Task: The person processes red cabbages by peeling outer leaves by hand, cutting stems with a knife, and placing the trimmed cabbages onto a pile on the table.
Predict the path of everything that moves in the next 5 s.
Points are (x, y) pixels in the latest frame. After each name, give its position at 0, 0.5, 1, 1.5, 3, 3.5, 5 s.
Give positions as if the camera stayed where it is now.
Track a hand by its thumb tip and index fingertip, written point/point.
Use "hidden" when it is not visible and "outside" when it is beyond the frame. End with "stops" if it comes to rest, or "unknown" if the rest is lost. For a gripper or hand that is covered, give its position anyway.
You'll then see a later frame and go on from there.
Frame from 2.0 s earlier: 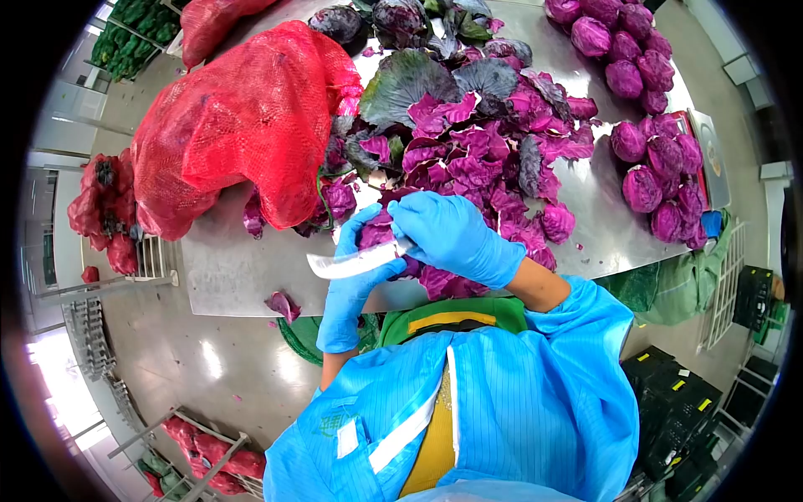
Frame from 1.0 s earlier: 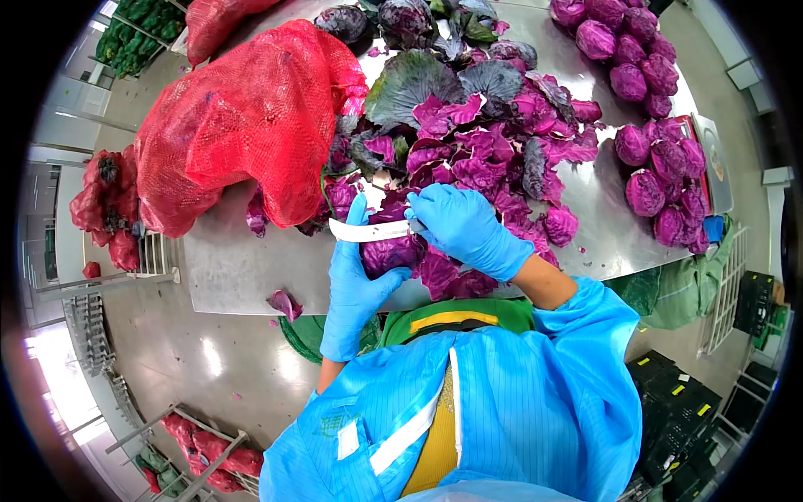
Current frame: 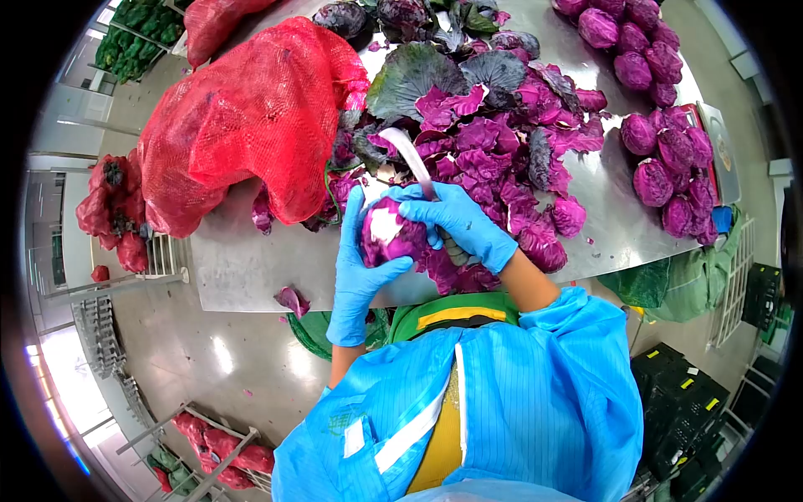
red cabbage head: (393, 232) (409, 242) (409, 240) (410, 238) (396, 226) (406, 226) (388, 232)
curved knife with wooden handle: (427, 188) (439, 244) (421, 237) (422, 233) (439, 198) (434, 190) (456, 186)
left hand: (413, 263)/(361, 192) (435, 256)/(380, 215) (438, 255)/(375, 217) (438, 255)/(375, 219) (402, 251)/(389, 201) (418, 248)/(388, 207) (398, 261)/(359, 204)
right hand: (402, 207)/(394, 202) (443, 259)/(442, 250) (430, 249)/(438, 247) (439, 245)/(441, 242) (434, 223)/(441, 188) (426, 216)/(422, 204) (428, 205)/(424, 188)

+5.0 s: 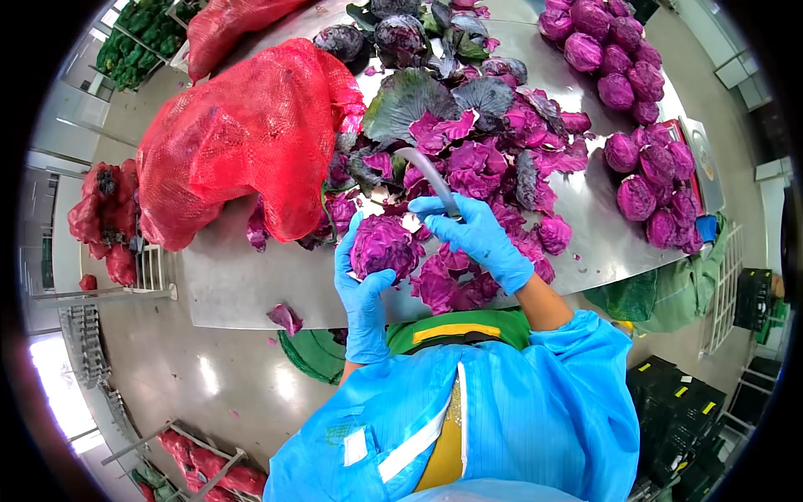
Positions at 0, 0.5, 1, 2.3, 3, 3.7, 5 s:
red cabbage head: (384, 248) (394, 249) (401, 250) (409, 259) (418, 255) (393, 236) (399, 233)
curved knife with wooden handle: (449, 205) (430, 214) (420, 217) (419, 253) (418, 243) (417, 232) (428, 199)
left hand: (394, 275)/(356, 222) (400, 280)/(375, 221) (408, 278)/(385, 227) (409, 272)/(404, 239) (414, 267)/(411, 237) (401, 263)/(383, 198) (392, 266)/(393, 196)
right hand: (423, 222)/(419, 207) (416, 244)/(408, 214) (425, 249)/(414, 223) (425, 258)/(401, 229) (436, 232)/(416, 216) (411, 246)/(388, 209) (420, 246)/(418, 215)

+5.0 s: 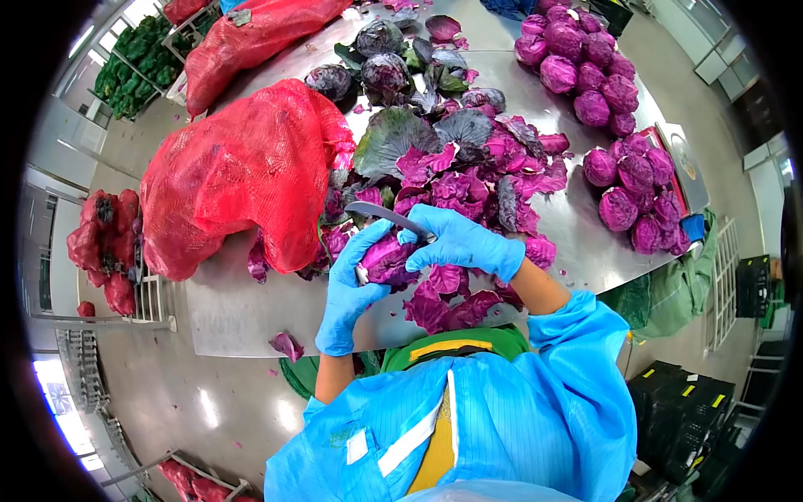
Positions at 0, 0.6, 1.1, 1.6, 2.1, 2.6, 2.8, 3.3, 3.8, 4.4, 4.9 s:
red cabbage head: (389, 260) (368, 238) (399, 228) (408, 222) (406, 227) (399, 218) (395, 217) (424, 227) (406, 225) (399, 231) (398, 236)
curved knife with wooden handle: (414, 228) (432, 216) (439, 220) (445, 214) (440, 210) (438, 214) (429, 201) (433, 194) (426, 246) (419, 232) (413, 221)
left hand: (385, 290)/(382, 227) (372, 270)/(344, 205) (395, 259)/(360, 209) (387, 239)/(370, 225) (377, 231)/(372, 235) (319, 237)/(332, 226) (320, 243)/(331, 234) (411, 262)/(382, 205) (422, 242)/(383, 195) (409, 249)/(377, 203) (407, 251)/(381, 204)
right hand: (408, 271)/(405, 243) (423, 238)/(412, 212) (400, 263)/(416, 189) (406, 255)/(426, 185) (415, 248)/(416, 197) (412, 226)/(411, 201) (393, 244)/(415, 183) (420, 261)/(440, 186) (422, 234)/(425, 200) (401, 241)/(410, 190) (420, 224)/(422, 207)

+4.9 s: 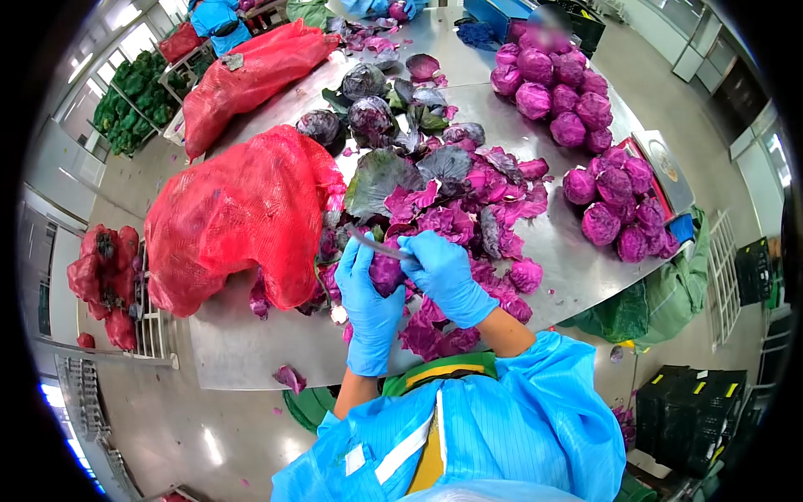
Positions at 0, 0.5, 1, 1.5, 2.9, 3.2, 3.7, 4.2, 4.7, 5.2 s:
red cabbage head: (386, 269) (373, 261) (373, 268) (377, 274) (381, 270) (381, 264) (364, 269) (375, 277) (368, 269) (380, 284)
curved knife with wooden handle: (399, 255) (400, 249) (408, 251) (415, 252) (415, 266) (396, 280) (386, 270) (405, 254) (408, 256) (412, 257)
left hand: (396, 282)/(368, 240) (392, 276)/(342, 238) (395, 279)/(349, 241) (389, 288)/(352, 244) (400, 287)/(370, 246) (400, 281)/(367, 242) (383, 282)/(346, 242) (386, 295)/(364, 248) (386, 282)/(341, 240) (404, 297)/(372, 254)
right hand: (405, 257)/(406, 241) (383, 280)/(383, 224) (391, 278)/(392, 244) (420, 257)/(417, 235) (398, 269)/(396, 250) (396, 275)/(397, 251) (383, 275)/(382, 231) (390, 284)/(393, 264) (383, 269)/(380, 232) (396, 287)/(397, 279)

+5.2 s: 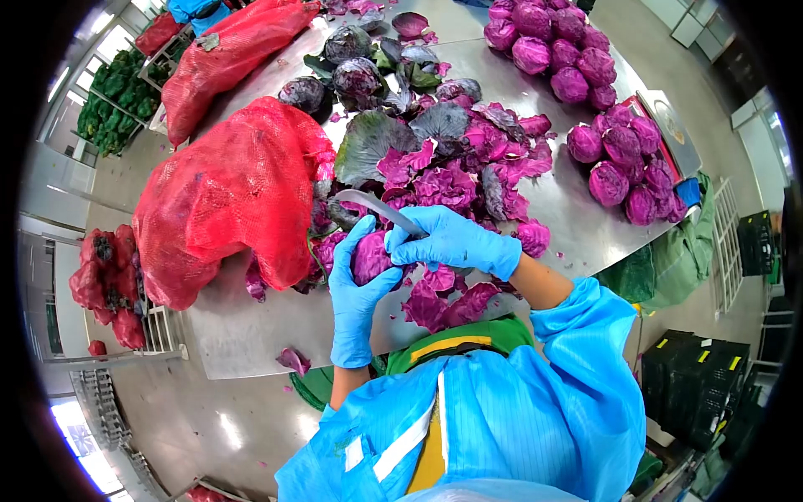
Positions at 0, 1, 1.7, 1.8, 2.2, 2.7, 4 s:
curved knife with wooden handle: (409, 226) (399, 262) (413, 241) (415, 239) (432, 213) (414, 231) hidden
left hand: (403, 271)/(365, 225) (382, 266)/(343, 233) (379, 266)/(347, 234) (383, 263)/(349, 232) (351, 261)/(338, 233) (383, 256)/(359, 219) (398, 280)/(371, 238)
right hand: (394, 261)/(395, 252) (391, 252)/(382, 238) (387, 260)/(380, 233) (389, 256)/(383, 231) (406, 234)/(412, 195) (394, 247)/(397, 223) (262, 336)/(233, 292)

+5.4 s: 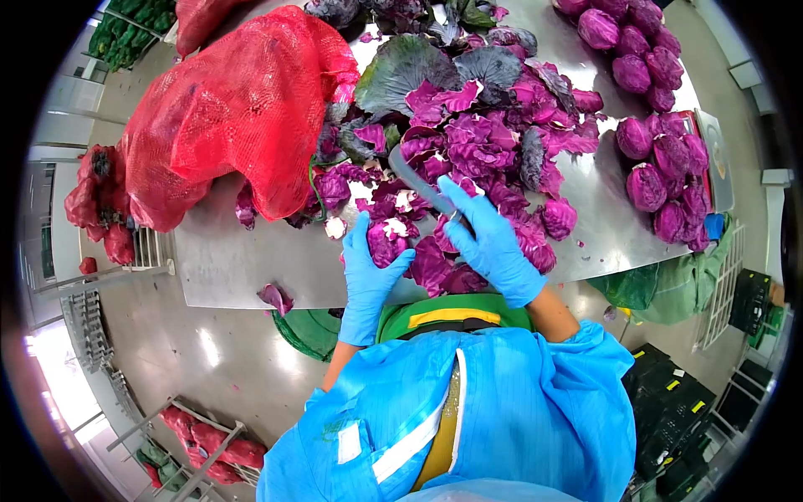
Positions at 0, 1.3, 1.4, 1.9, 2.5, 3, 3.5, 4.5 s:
red cabbage head: (389, 242) (392, 239) (392, 238) (376, 255) (381, 231) (406, 235) (404, 223) (399, 265)
curved knife with wooden handle: (447, 208) (411, 234) (410, 232) (397, 235) (487, 153) stops
left hand: (411, 254)/(361, 214) (410, 251)/(375, 215) (412, 253)/(371, 215) (396, 272)/(365, 217) (386, 265)/(345, 186) (382, 249)/(377, 204) (381, 225)/(383, 203) (361, 266)/(385, 201)
right hand: (447, 232)/(445, 191) (423, 248)/(426, 241) (421, 244)/(426, 238) (418, 230)/(422, 216) (396, 267)/(382, 175) (401, 263)/(395, 185) (392, 265)/(408, 167) (394, 292)/(406, 216)

